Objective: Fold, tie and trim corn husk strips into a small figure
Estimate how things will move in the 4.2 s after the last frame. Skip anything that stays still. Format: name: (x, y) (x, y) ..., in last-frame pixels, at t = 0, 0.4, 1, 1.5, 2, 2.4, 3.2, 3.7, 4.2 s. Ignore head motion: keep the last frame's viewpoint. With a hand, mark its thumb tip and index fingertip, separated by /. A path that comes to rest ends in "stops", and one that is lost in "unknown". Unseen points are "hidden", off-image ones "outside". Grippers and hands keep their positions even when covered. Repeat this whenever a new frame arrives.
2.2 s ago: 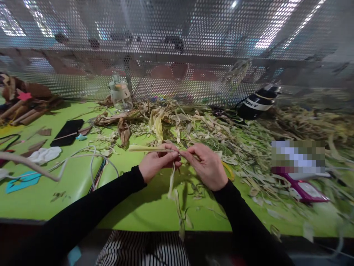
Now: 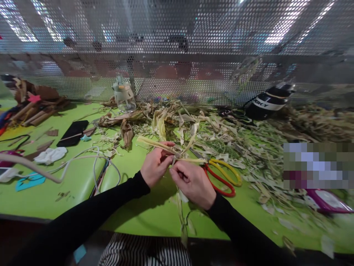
knotted bundle of pale corn husk strips: (176, 156) (175, 155) (172, 152) (173, 157) (177, 156) (173, 157) (174, 159) (175, 154) (170, 151)
left hand: (175, 156)/(174, 146) (177, 159)/(180, 149) (173, 152)/(172, 149) (175, 160)/(169, 151) (178, 156)/(174, 153) (180, 162)/(177, 165) (178, 154)/(177, 164) (178, 157)/(176, 160) (168, 147)/(173, 151)
right hand: (172, 168)/(183, 179) (178, 165)/(184, 175) (178, 162)/(182, 176) (179, 155)/(177, 149) (181, 155)/(176, 153) (178, 160)/(172, 154) (176, 158)/(176, 159) (181, 153)/(183, 157) (191, 146)/(185, 164)

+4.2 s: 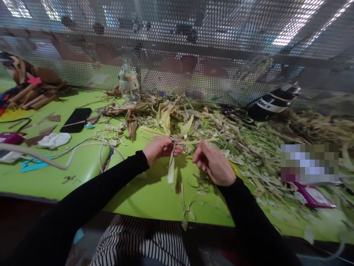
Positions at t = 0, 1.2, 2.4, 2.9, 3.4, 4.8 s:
knotted bundle of pale corn husk strips: (175, 143) (170, 136) (174, 138) (177, 139) (176, 138) (171, 138)
left hand: (174, 140)/(179, 144) (169, 136)/(176, 137) (175, 138)/(174, 135) (176, 137)/(180, 138) (175, 137)/(174, 138) (171, 135)/(173, 135)
right hand: (198, 139)/(190, 156) (176, 127)/(177, 129) (167, 150)/(174, 158) (182, 134)/(179, 140) (181, 136)/(181, 139) (169, 153)/(161, 151)

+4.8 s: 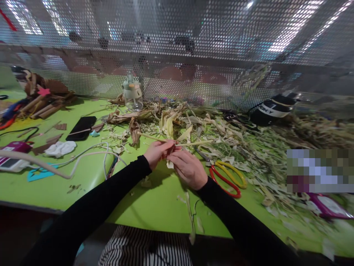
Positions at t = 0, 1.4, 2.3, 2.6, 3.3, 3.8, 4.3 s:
left hand: (175, 143)/(176, 143) (181, 155)/(180, 148) (174, 147)/(173, 144) (170, 152)/(172, 148) (179, 149)/(176, 147) stops
right hand: (173, 161)/(166, 159) (186, 146)/(185, 150) (179, 150)/(178, 152) (178, 156)/(177, 156) (185, 147)/(194, 138) (185, 147)/(188, 143) (184, 148)/(184, 147)

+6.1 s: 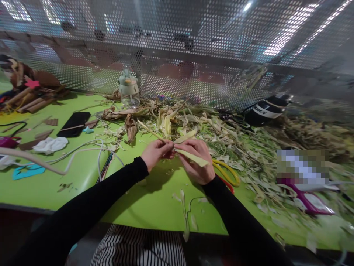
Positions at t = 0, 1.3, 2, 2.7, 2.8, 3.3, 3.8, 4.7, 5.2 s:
knotted bundle of pale corn husk strips: (174, 147) (174, 145) (167, 149) (172, 152) (177, 154) (177, 159) (178, 159) (183, 161) (187, 162)
left hand: (176, 146)/(174, 147) (176, 143)/(175, 147) (178, 158)/(175, 160) (180, 164)/(177, 169) (182, 164)/(178, 168) (188, 167)/(181, 173) (182, 156)/(180, 167) (179, 165)/(185, 161) (185, 166)/(188, 162)
right hand: (179, 151)/(175, 146) (178, 149)/(179, 144) (174, 155)/(170, 154) (174, 153)/(172, 152) (179, 149)/(173, 149) (181, 152)/(174, 142) (188, 158)/(179, 158) (188, 159)/(184, 158) (194, 161)/(185, 157)

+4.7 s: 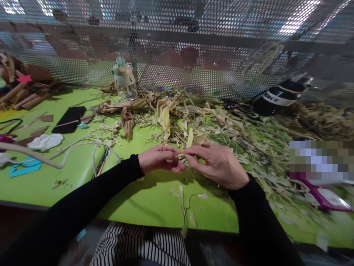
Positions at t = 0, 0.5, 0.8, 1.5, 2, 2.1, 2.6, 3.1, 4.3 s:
knotted bundle of pale corn husk strips: (182, 156) (186, 156) (185, 161) (184, 159) (183, 159) (183, 154) (184, 151) (178, 150) (189, 147)
left hand: (177, 161)/(184, 156) (183, 161)/(187, 157) (184, 164)/(189, 162) (185, 162)/(187, 162) (186, 159)/(188, 160) (185, 156)/(187, 157) (186, 158)/(187, 158) (185, 151)/(185, 156) (185, 151)/(181, 153)
right hand: (187, 154)/(183, 152) (194, 156)/(184, 152) (192, 159)/(180, 156) (188, 150)/(182, 150) (186, 153)/(183, 154) (189, 150)/(183, 148) (187, 149)/(186, 144) (183, 150)/(183, 150) (192, 139)/(192, 144)

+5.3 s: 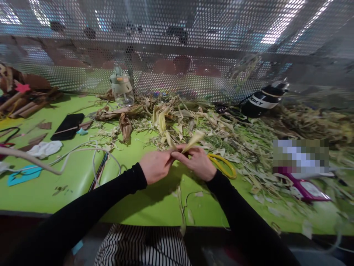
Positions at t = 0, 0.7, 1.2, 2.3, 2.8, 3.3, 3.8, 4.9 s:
knotted bundle of pale corn husk strips: (176, 151) (180, 153) (172, 146) (166, 144) (178, 160) (174, 152) (178, 151) (173, 155)
left hand: (177, 157)/(173, 163) (179, 158)/(179, 154) (179, 152)/(177, 150) (173, 143)/(172, 144) (182, 163)/(182, 167) (180, 155)/(180, 155) (182, 156)/(183, 158) (174, 153)/(172, 158)
right hand: (173, 152)/(171, 153) (177, 146)/(176, 152) (176, 149)/(179, 160) (172, 153)/(177, 162) (181, 141)/(177, 149) (175, 152)/(174, 145) (183, 144)/(179, 143) (184, 151)/(193, 162)

